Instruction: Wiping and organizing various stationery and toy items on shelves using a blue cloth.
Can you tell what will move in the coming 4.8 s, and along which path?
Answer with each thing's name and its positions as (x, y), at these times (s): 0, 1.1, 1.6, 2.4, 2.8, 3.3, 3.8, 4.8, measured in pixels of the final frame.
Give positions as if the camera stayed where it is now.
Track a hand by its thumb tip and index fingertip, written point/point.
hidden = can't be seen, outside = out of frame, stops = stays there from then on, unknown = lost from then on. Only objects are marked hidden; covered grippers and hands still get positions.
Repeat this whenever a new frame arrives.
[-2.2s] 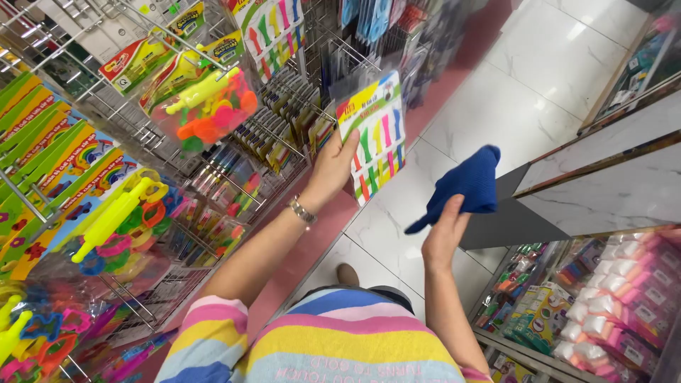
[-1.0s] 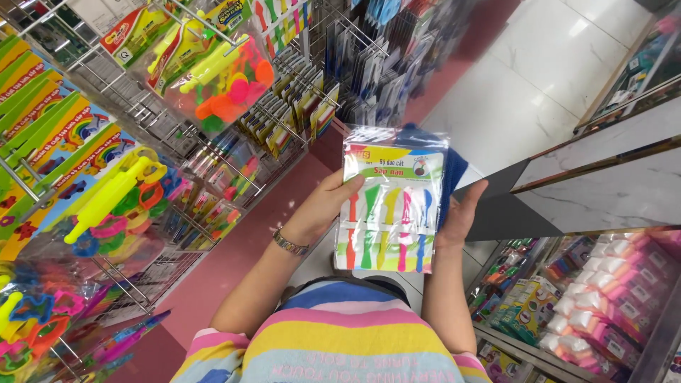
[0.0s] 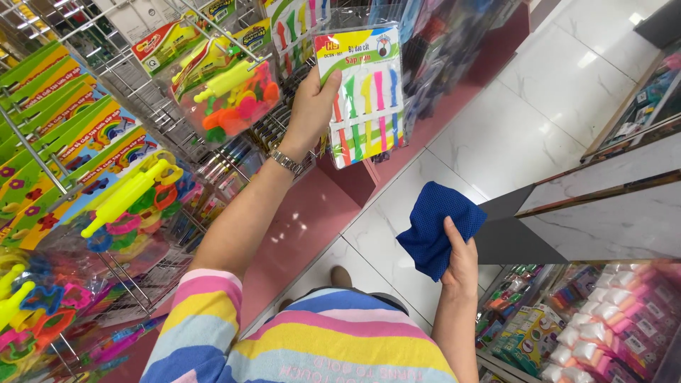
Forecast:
blue cloth: (438, 226) (447, 215) (434, 205) (431, 233) (421, 218) (416, 205) (404, 243) (395, 182)
pack of colorful clay cutting tools: (362, 96) (320, 67) (273, 55) stops
yellow pack of rainbow clay sticks: (322, 123) (322, 123) (322, 123) (297, 106) (298, 109) (321, 148) (335, 149) (411, 131)
left hand: (338, 73)/(343, 68) (297, 53)/(298, 55) (335, 137)/(322, 124) (300, 126)/(301, 124) (305, 127)/(308, 128) (335, 153)/(336, 154) (311, 125)/(335, 123) (356, 177)/(365, 166)
right hand: (448, 222)/(446, 214) (455, 206)/(450, 198) (442, 195)/(439, 185) (438, 224)/(437, 216) (428, 208)/(426, 202) (442, 196)/(426, 186) (443, 207)/(413, 191) (383, 214)/(414, 186)

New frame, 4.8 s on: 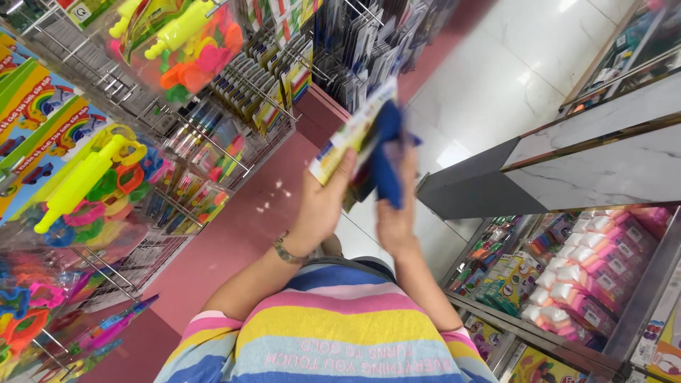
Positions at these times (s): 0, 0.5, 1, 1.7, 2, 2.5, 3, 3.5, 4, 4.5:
blue cloth: (387, 151) (400, 187) (390, 181) (375, 178) (409, 150) (405, 189) (404, 173) (421, 201) (438, 215) (428, 231)
yellow pack of rainbow clay sticks: hidden (469, 133) hidden hidden (365, 231) (288, 268) (294, 221) (277, 136) (269, 114) (256, 120)
left hand: (343, 155)/(351, 139) (381, 175)/(389, 155) (360, 190)/(367, 171) (335, 193)/(349, 168) (380, 208)/(390, 183) (345, 193)/(354, 195) (329, 172)/(336, 173) (293, 118)/(294, 123) (281, 109)/(282, 114) (274, 118)/(278, 121)
right hand: (381, 187)/(408, 151) (369, 203)/(399, 182) (362, 209)/(381, 174) (362, 212)/(367, 173) (428, 158)/(419, 144) (387, 186)/(392, 159) (399, 156)/(407, 149) (426, 186)/(431, 178) (445, 197)/(448, 192) (435, 214)/(438, 206)

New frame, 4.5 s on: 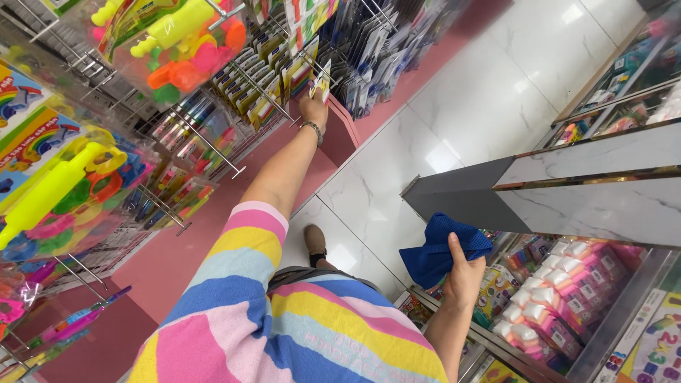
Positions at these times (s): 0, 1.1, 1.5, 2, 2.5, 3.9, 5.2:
blue cloth: (442, 250) (407, 255) (406, 266) (401, 254) (402, 225) (394, 217) (371, 319)
yellow pack of rainbow clay sticks: (320, 85) (372, 166) stops
small clay kit with neon molds: hidden (229, 231) (229, 231) (267, 216) (321, 259) (327, 303) (328, 318)
left hand: (319, 87)/(320, 90) (223, 236)/(192, 235) (230, 219)/(201, 223) (261, 213)/(254, 206) (305, 240)/(307, 228) (326, 321)/(316, 283) (299, 325)/(301, 305)
right hand: (454, 236)/(458, 230) (411, 241)/(412, 236) (410, 251)/(410, 245) (404, 239)/(404, 232) (423, 212)/(420, 199) (388, 238)/(382, 210) (367, 293)/(333, 286)

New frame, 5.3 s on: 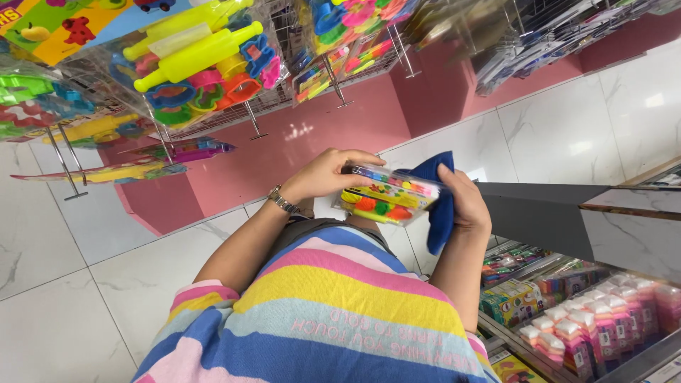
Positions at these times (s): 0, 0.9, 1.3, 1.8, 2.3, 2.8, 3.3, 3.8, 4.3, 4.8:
blue cloth: (436, 197) (420, 221) (422, 226) (423, 243) (399, 274) (417, 350) outside outside outside outside
small clay kit with neon molds: (387, 195) (339, 146) (343, 142) (335, 108) (306, 151) stops
left hand: (371, 187)/(379, 171) (331, 130)/(330, 119) (335, 129)/(334, 119) (338, 119)/(330, 113) (314, 227)/(307, 218) (337, 254)/(340, 235) (364, 313)/(370, 303) outside/(313, 382) outside outside
right hand: (442, 171)/(425, 171) (445, 200)/(430, 202) (450, 206)/(433, 207) (450, 223)/(432, 224) (408, 250)/(393, 252) (433, 337)/(415, 326) outside outside outside outside

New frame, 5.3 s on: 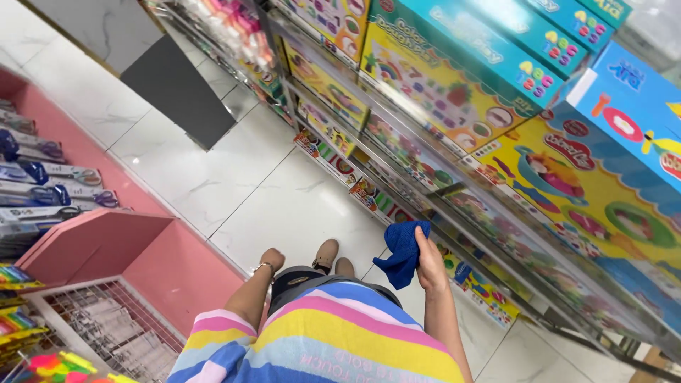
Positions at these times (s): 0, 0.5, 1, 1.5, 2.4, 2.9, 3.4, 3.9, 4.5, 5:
blue cloth: (401, 253) (365, 216) (328, 168) (219, 115) (128, 41) outside outside outside outside outside
left hand: (282, 254)/(280, 258) (268, 264)/(270, 268) (242, 272)/(246, 275) (185, 224)/(185, 226) (128, 98)/(146, 110) outside outside outside outside outside
right hand: (422, 229)/(407, 231) (374, 187)/(363, 195) (328, 139)/(324, 152) (213, 86)/(213, 105) (131, 29)/(129, 35) outside outside outside outside outside

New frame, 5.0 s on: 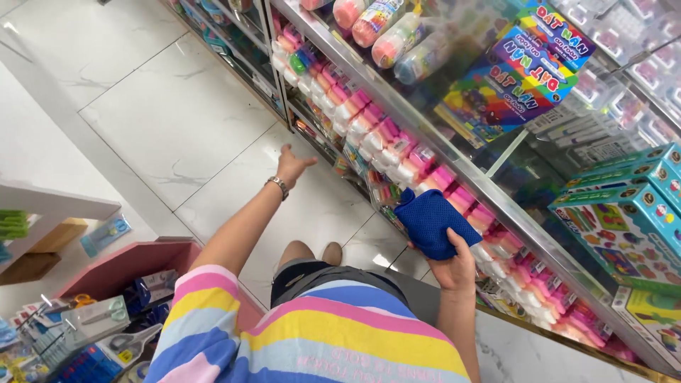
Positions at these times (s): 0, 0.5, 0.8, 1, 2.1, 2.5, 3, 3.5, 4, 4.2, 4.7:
blue cloth: (434, 222) (420, 195) (396, 196) (389, 197) (252, 80) (335, 76) (308, 111) (381, 106) (333, 123) (351, 157) (349, 191)
long clear pack of colorful clay tubs: (301, 61) (301, 61) (300, 66) (298, 67) (246, 76) (270, 83) (324, 72) (319, 108) (275, 115) (282, 104) (321, 84)
left hand: (317, 161)/(292, 144) (292, 96)/(263, 69) (307, 83)/(282, 51) (304, 82)/(288, 60) (209, 107)/(211, 73) (234, 113)/(242, 76) (268, 112)/(269, 86) (267, 134)/(277, 111) (232, 128)/(246, 107) (249, 125)/(252, 106) (326, 98)/(312, 74)
right hand: (451, 230)/(439, 213) (445, 203)/(431, 189) (416, 204)/(410, 195) (408, 207)/(403, 196) (241, 109)/(248, 73) (323, 81)/(350, 72) (333, 113)/(328, 90) (357, 111)/(391, 106) (320, 131)/(333, 123) (350, 155)/(359, 159) (351, 190)/(352, 199)

